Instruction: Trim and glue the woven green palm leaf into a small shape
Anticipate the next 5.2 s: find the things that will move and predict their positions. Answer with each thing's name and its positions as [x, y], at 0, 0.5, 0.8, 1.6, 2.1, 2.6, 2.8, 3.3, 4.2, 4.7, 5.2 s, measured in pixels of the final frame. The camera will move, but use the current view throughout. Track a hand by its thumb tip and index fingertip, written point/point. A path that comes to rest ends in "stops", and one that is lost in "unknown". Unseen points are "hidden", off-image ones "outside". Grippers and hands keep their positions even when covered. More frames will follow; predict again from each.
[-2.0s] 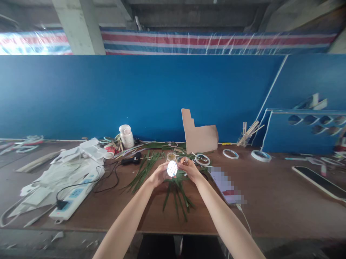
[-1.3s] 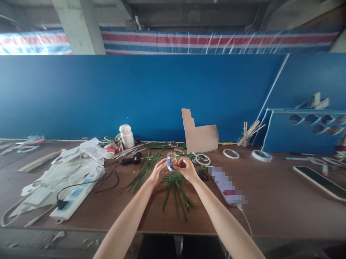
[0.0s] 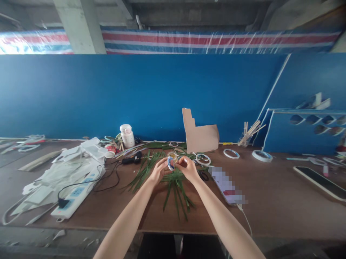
small round disc with green and shiny printed faces: [171, 164] [170, 164] [171, 164] [171, 164] [171, 164] [172, 165] [174, 167] [175, 168] [175, 173] stops
left hand: [168, 162]/[171, 158] [168, 162]/[171, 158] [168, 163]/[171, 159] [168, 162]/[171, 159] [169, 163]/[172, 159] [171, 164]/[171, 159] [176, 170]/[174, 162] [170, 164]/[170, 164] [171, 170]/[170, 173] [170, 171]/[170, 174] [168, 170]/[169, 174]
right hand: [175, 164]/[180, 165] [174, 165]/[178, 166] [176, 165]/[177, 165] [190, 161]/[187, 161] [175, 165]/[177, 166] [175, 166]/[178, 166] [178, 162]/[180, 164] [179, 163]/[183, 163] [179, 167]/[182, 168] stops

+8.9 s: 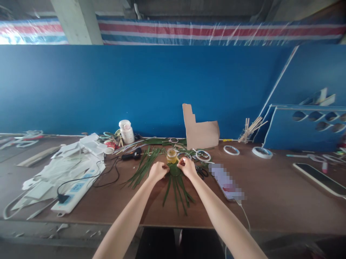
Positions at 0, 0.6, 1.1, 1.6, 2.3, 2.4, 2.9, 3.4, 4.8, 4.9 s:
left hand: [168, 169]/[169, 171] [168, 169]/[168, 171] [167, 168]/[168, 169] [175, 171]/[177, 167] [167, 168]/[169, 168] [166, 169]/[169, 168] [170, 169]/[173, 168] [183, 181]/[184, 167] [189, 173]/[189, 162] [189, 174]/[189, 162]
right hand: [179, 165]/[179, 164] [179, 165]/[179, 164] [180, 163]/[181, 163] [182, 164]/[182, 163] [181, 167]/[181, 165] [181, 167]/[181, 165] [182, 166]/[181, 165] [184, 161]/[184, 161] [201, 168]/[200, 169] [201, 169]/[201, 170]

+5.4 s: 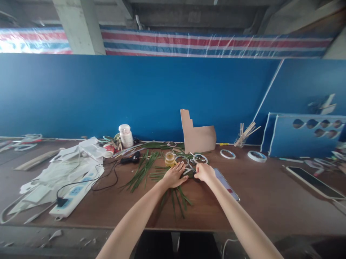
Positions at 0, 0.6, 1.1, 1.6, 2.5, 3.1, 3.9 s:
black-handled scissors: [192, 173] [194, 168] [186, 163] [183, 162] [175, 170] [177, 167] [184, 162]
left hand: [188, 177]/[186, 165] [188, 177]/[186, 165] [186, 176]/[188, 167] [161, 161]/[162, 163] [151, 165]/[149, 167] unknown
right hand: [199, 176]/[198, 174] [193, 168]/[196, 167] [184, 160]/[187, 162] [182, 161]/[185, 163] [172, 173]/[176, 170] [175, 169]/[178, 168] [184, 161]/[186, 162]

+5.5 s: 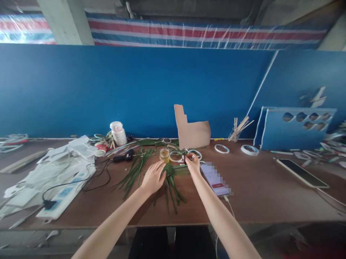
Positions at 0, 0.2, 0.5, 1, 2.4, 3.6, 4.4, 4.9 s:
black-handled scissors: hidden [185, 160] [186, 172] [189, 192] [183, 192] stops
left hand: [164, 172]/[167, 164] [168, 175]/[169, 167] [170, 184]/[172, 170] [170, 183]/[171, 170] unknown

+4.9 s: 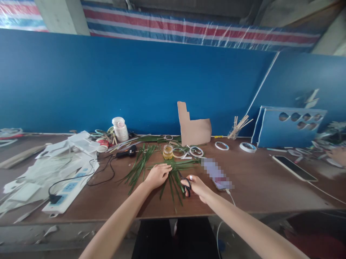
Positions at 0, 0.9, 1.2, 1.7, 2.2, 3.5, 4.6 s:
woven green palm leaf: [174, 173] [174, 173] [174, 173] [174, 173] [174, 173] [174, 173] [169, 192]
black-handled scissors: [187, 186] [188, 185] [186, 184] [189, 187] [192, 182] [182, 162] [169, 182]
small glass jar with yellow contents: [168, 152] [168, 152] [168, 152] [168, 152] [168, 152] [165, 142] [165, 143]
left hand: [168, 172]/[174, 169] [168, 172]/[174, 169] [168, 173]/[173, 169] [168, 172]/[173, 169] [164, 162]/[167, 159] [166, 145]/[159, 139] [146, 210]/[154, 219]
right hand: [182, 181]/[185, 183] [181, 182]/[185, 179] [181, 180]/[184, 181] [183, 183]/[186, 182] [187, 179]/[191, 179] [182, 163]/[182, 163] [166, 186]/[169, 181]

